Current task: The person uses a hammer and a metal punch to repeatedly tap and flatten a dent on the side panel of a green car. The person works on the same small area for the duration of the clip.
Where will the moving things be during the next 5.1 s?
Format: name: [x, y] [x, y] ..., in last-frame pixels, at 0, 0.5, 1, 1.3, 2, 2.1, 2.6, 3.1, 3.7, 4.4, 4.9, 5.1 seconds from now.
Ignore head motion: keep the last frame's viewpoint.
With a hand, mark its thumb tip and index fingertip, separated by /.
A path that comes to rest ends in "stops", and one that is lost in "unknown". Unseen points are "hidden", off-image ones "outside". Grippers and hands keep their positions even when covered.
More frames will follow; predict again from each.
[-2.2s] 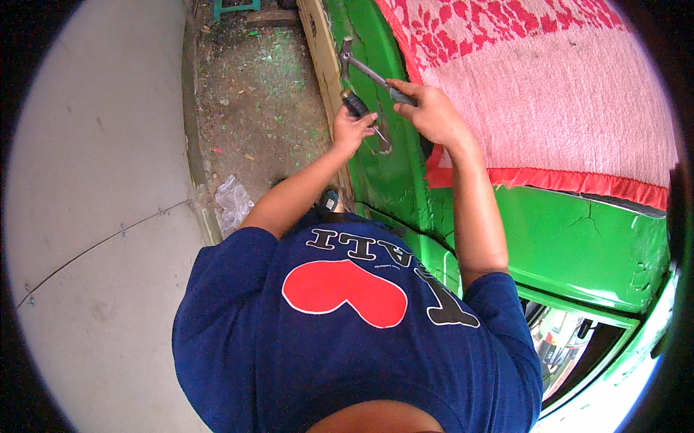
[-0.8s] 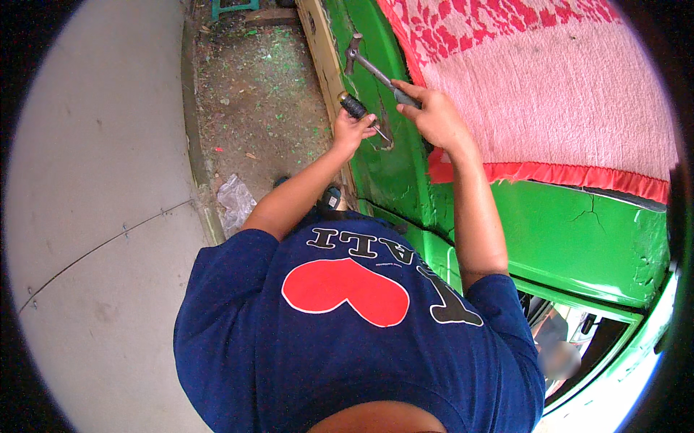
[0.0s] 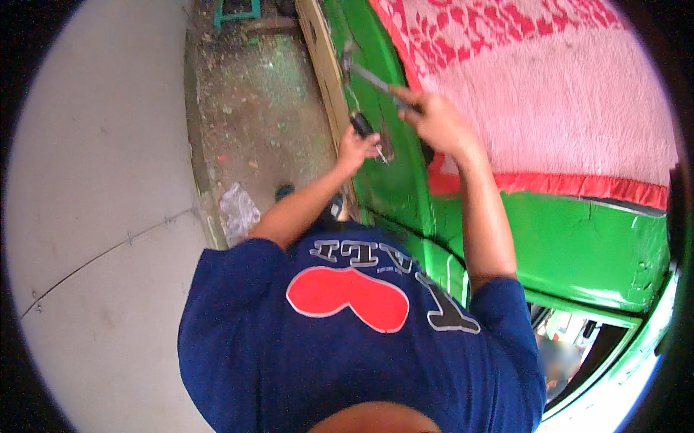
metal hammer with grey grip: [374, 81] [387, 79] [381, 80] [356, 78] [377, 88] [376, 90] [376, 90] [379, 91] [343, 76] [365, 89] stops
left hand: [378, 138]/[367, 129] [373, 128]/[363, 118] stops
right hand: [405, 119]/[394, 94] [408, 116]/[406, 91] [404, 115]/[400, 90] [386, 109]/[378, 84] [403, 116]/[396, 94] [402, 118]/[395, 96] [402, 120]/[396, 96] [403, 121]/[398, 96] [380, 108]/[366, 88] [394, 116]/[384, 92] stops

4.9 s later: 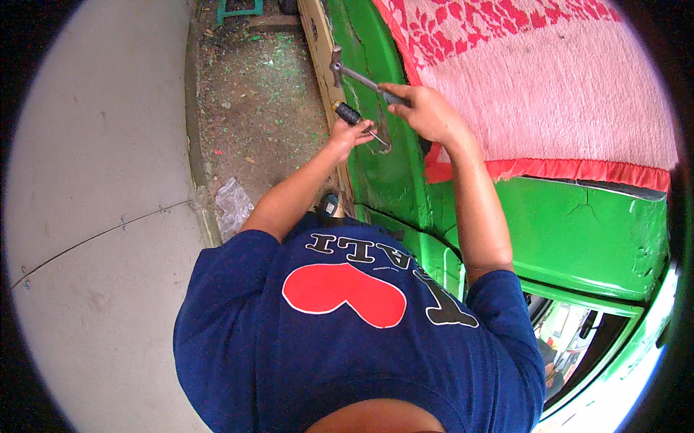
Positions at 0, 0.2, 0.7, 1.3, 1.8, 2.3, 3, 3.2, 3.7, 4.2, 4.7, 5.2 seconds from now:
metal hammer with grey grip: [365, 82] [361, 83] [344, 74] [364, 79] [368, 81] [369, 80] [363, 92] [355, 65] [363, 72] [364, 75] [352, 80] [357, 54]
right hand: [393, 109]/[385, 87] [389, 108]/[380, 87] [379, 104]/[365, 84] [392, 105]/[384, 84] [394, 105]/[387, 84] [395, 105]/[389, 85] [391, 108]/[378, 90] [382, 93]/[375, 72] [388, 101]/[384, 79] [389, 102]/[384, 82] [378, 102]/[365, 85] [382, 84]/[375, 66]

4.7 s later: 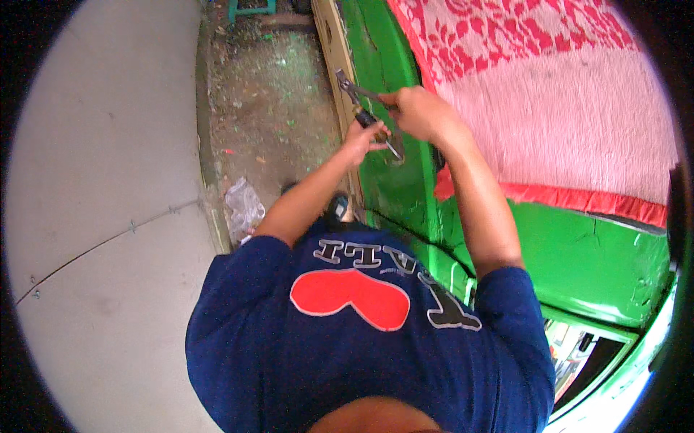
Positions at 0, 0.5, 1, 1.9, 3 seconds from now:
metal hammer with grey grip: [368, 95] [374, 68] [399, 87] [384, 79] [368, 76]
right hand: [393, 119]/[381, 100] [398, 101]/[392, 81] [417, 116]/[414, 95] [408, 114]/[401, 92] [394, 106]/[388, 83]

